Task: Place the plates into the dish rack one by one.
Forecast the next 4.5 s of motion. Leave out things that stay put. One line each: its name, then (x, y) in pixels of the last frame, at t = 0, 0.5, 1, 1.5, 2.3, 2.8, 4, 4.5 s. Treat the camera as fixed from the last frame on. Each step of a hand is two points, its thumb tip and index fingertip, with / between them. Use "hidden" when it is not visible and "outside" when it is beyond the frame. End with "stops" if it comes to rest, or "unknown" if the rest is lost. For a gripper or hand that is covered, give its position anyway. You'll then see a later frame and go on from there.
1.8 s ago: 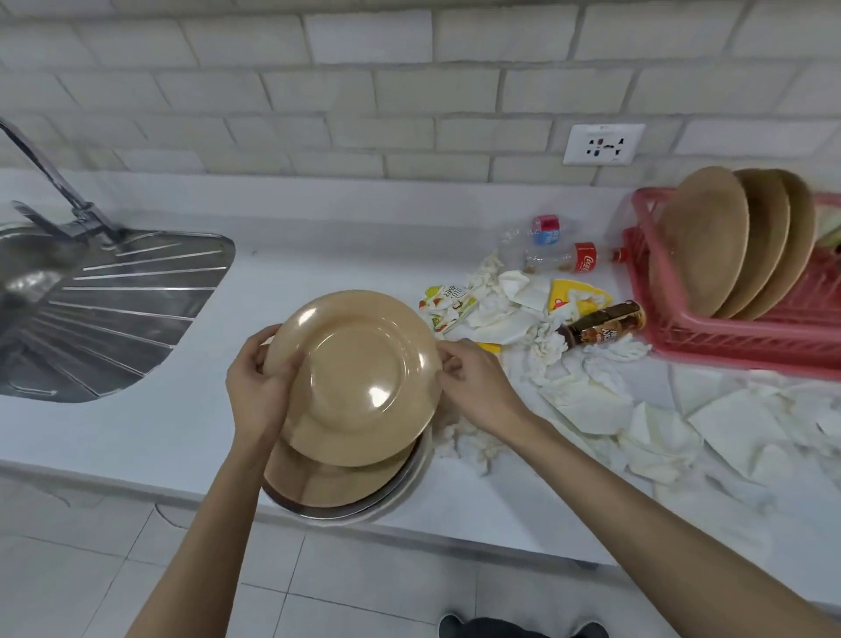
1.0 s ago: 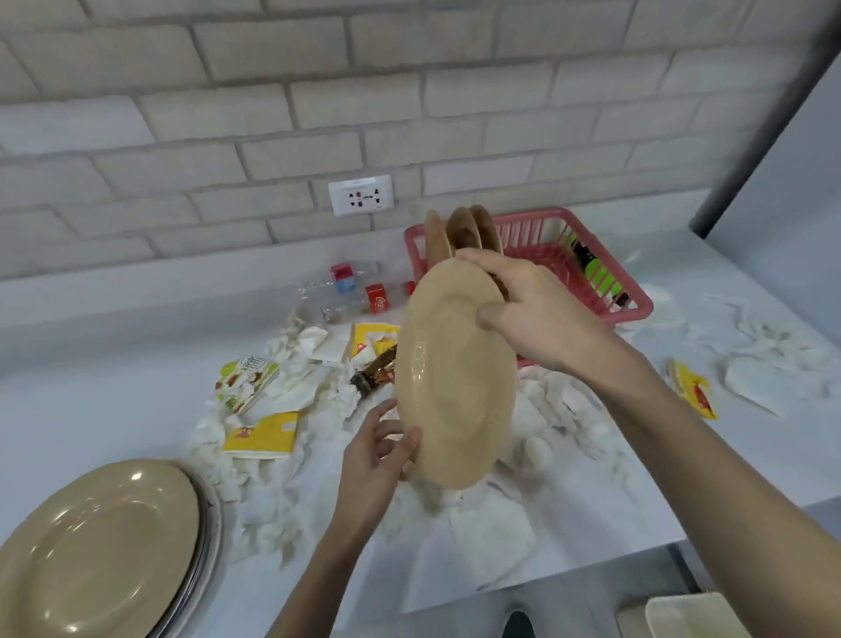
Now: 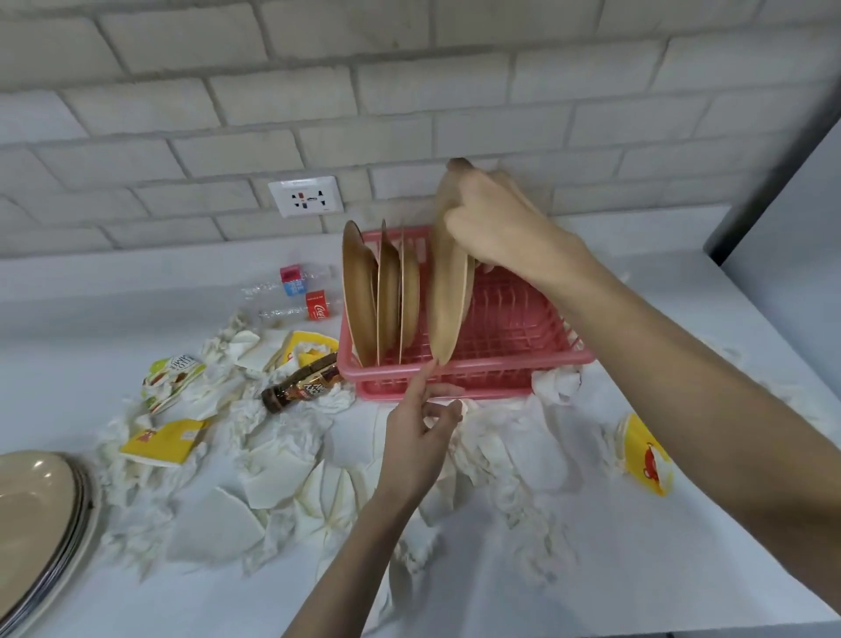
tan plate: (449, 267) (420, 296) (423, 302) (421, 288) stops
tan plate: (29, 529) (29, 529) (29, 529) (29, 529) (3, 548) outside (157, 496) (383, 559)
left hand: (456, 401)/(443, 354) (443, 400)/(416, 355) (433, 406)/(412, 358) (268, 444)/(281, 423) outside outside (84, 511)/(68, 468) (331, 586)/(320, 511)
right hand: (466, 209)/(450, 181) (401, 229)/(412, 221) (413, 228)/(412, 221) (248, 306)/(250, 300) (38, 534)/(57, 504) (34, 522)/(44, 499) (151, 499)/(201, 407) (428, 553)/(413, 447)

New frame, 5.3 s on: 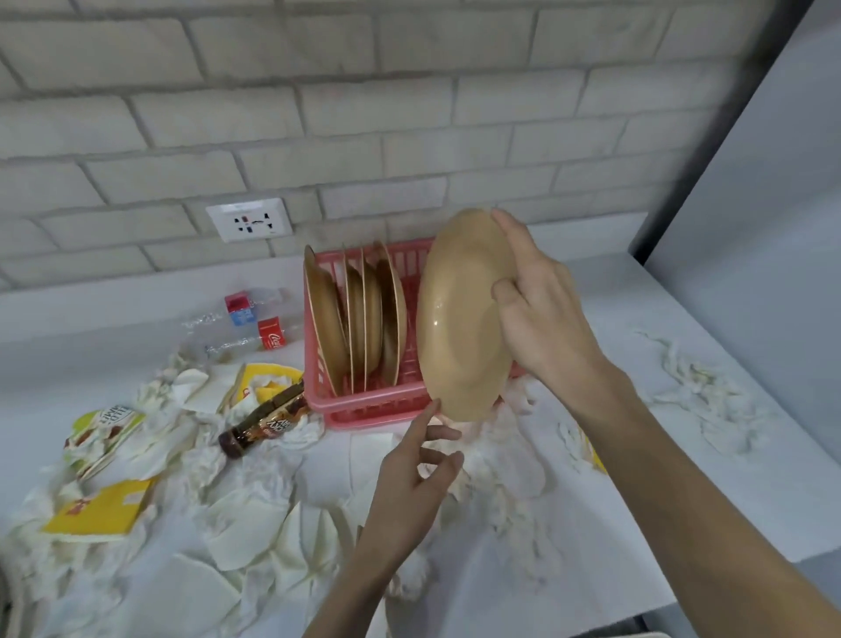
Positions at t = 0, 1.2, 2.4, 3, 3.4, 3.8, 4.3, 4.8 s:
tan plate: (467, 316) (414, 320) (409, 309) stops
tan plate: outside outside outside outside outside outside (273, 604) (468, 555)
left hand: (460, 454)/(443, 397) (456, 418)/(423, 366) (43, 582)/(65, 561) outside outside outside (165, 631)/(157, 576) (401, 624)/(388, 560)
right hand: (511, 283)/(499, 206) (397, 241)/(391, 232) (154, 521)/(126, 526) outside outside outside (311, 635)/(335, 509) (567, 566)/(538, 456)

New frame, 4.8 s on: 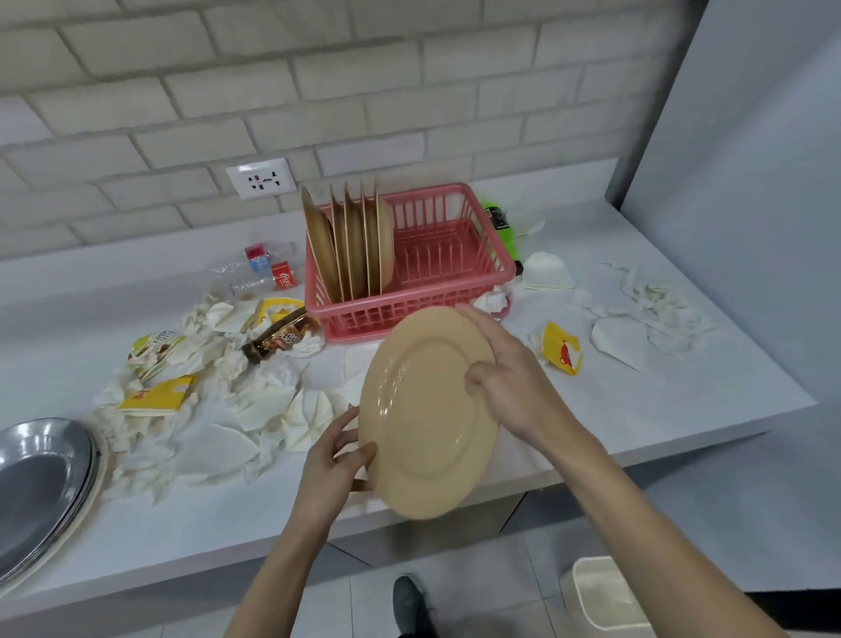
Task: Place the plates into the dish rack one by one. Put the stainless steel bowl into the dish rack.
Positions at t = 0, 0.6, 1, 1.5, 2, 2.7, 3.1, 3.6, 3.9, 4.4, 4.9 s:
tan plate: (428, 412) (426, 211) (405, 234) (402, 247) (395, 250) (394, 239) stops
stainless steel plate: (32, 497) (32, 497) (32, 497) (32, 497) (32, 497) (32, 497) (32, 497) (32, 497) (32, 497) (20, 508) outside
left hand: (371, 447)/(363, 408) (440, 333)/(422, 274) (430, 318)/(410, 261) (440, 307)/(408, 257) (440, 321)/(404, 278) (426, 315)/(419, 278) (357, 285)/(373, 278) (153, 418)/(166, 409) outside outside outside
right hand: (475, 374)/(456, 301) (445, 171)/(433, 114) (407, 192)/(397, 150) (393, 185)/(385, 160) (391, 189)/(384, 169) (397, 185)/(408, 163) (390, 225)/(391, 236) (227, 394)/(236, 401) (139, 470)/(146, 482) (113, 483)/(127, 497) (73, 449)/(104, 464)

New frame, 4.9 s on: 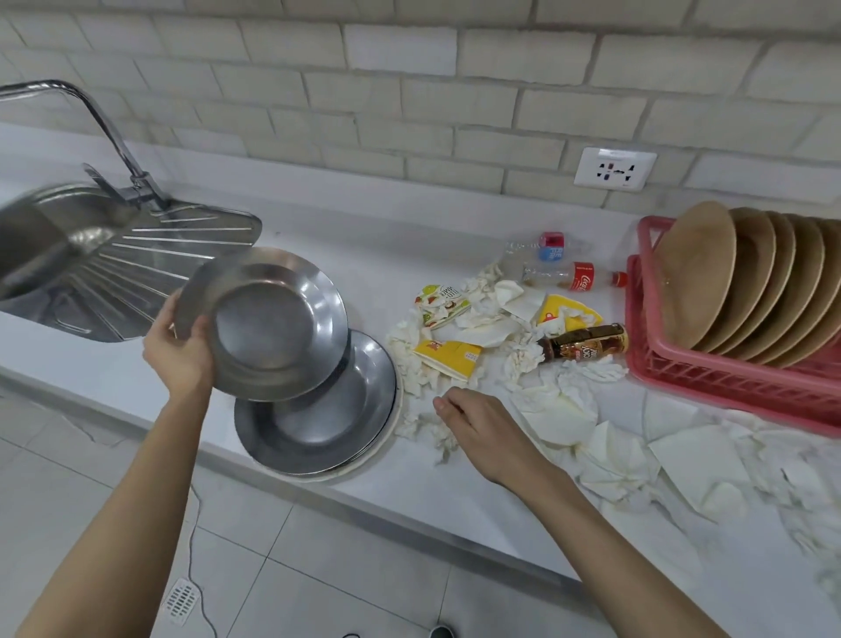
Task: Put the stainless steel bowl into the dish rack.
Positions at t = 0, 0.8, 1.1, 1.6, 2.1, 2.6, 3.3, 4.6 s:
stainless steel plate: (260, 324) (625, 416) outside outside outside (840, 304) outside outside
left hand: (207, 323)/(189, 295) (565, 391)/(562, 363) (811, 522)/(766, 455) outside outside/(828, 354) outside/(811, 348) (772, 400)/(800, 393) (266, 387)/(251, 362)
right hand: (437, 398)/(461, 428) (727, 394)/(755, 337) outside outside outside outside/(840, 217) outside (391, 409)/(396, 401)

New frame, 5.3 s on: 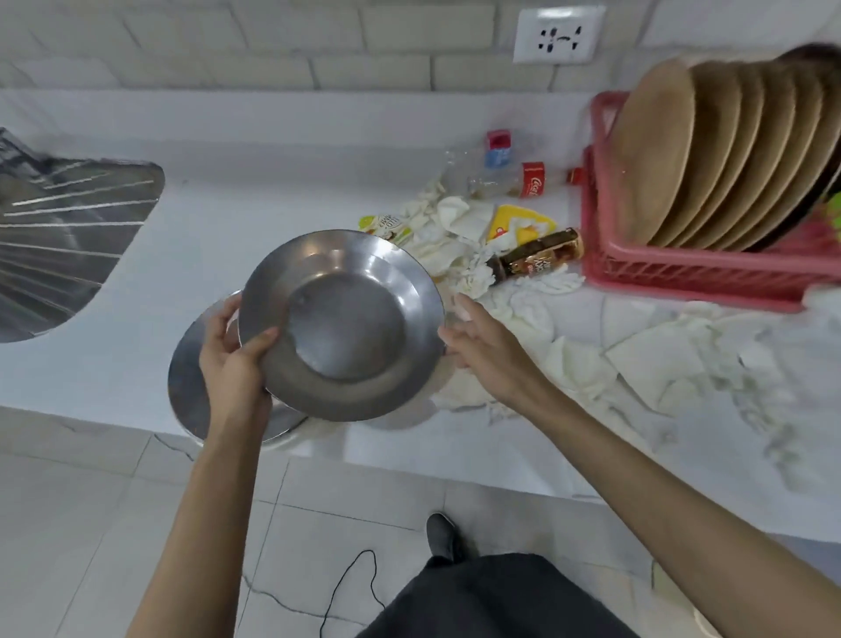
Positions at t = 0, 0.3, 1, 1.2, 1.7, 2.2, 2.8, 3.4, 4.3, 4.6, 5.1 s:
stainless steel plate: (342, 325) (569, 374) outside outside outside (839, 156) (816, 171) (835, 222) stops
stainless steel plate: (195, 375) (195, 375) (195, 375) (195, 375) (195, 375) (195, 375) (195, 375) (195, 375) (195, 375) (195, 375) (277, 354)
left hand: (275, 335)/(250, 294) (466, 387)/(440, 316) outside/(815, 379) outside outside outside/(822, 238) outside/(816, 245) (813, 314)/(840, 349) (259, 397)/(251, 382) (213, 366)/(173, 344) (184, 352)/(168, 330)
right hand: (434, 324)/(447, 289) (662, 374)/(650, 329) outside outside outside outside outside outside (414, 431)/(409, 441) (376, 428)/(371, 435) (361, 434)/(353, 439)

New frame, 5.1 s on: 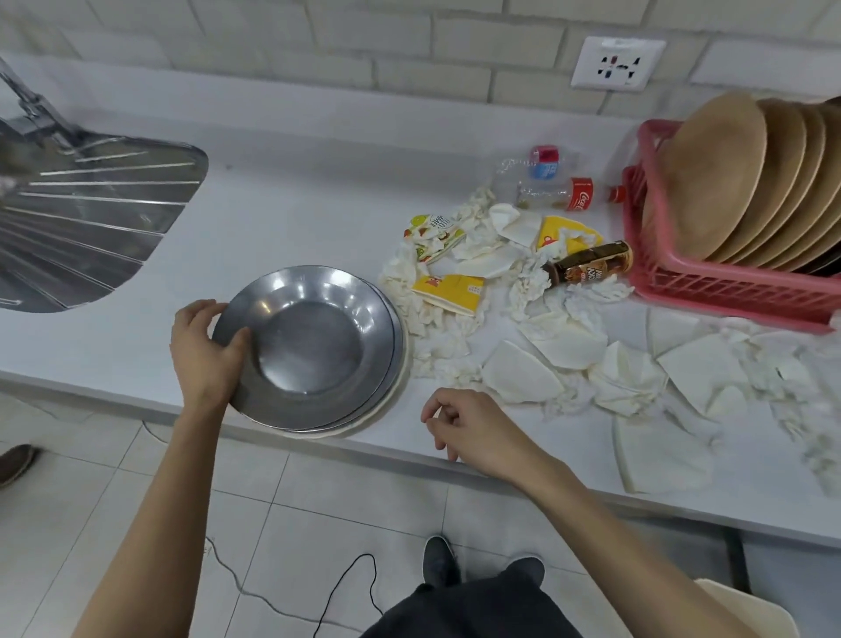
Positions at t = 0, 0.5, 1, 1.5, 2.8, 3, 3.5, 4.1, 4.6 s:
stainless steel plate: (304, 347) (370, 318) (648, 433) outside outside outside outside outside outside
left hand: (244, 333)/(228, 311) (307, 298)/(297, 266) (582, 425)/(592, 380) (793, 490)/(801, 454) outside outside outside outside (646, 355)/(676, 357)
right hand: (434, 421)/(425, 426) (488, 373)/(491, 347) (784, 520)/(808, 460) outside outside outside outside outside (692, 354)/(687, 373)

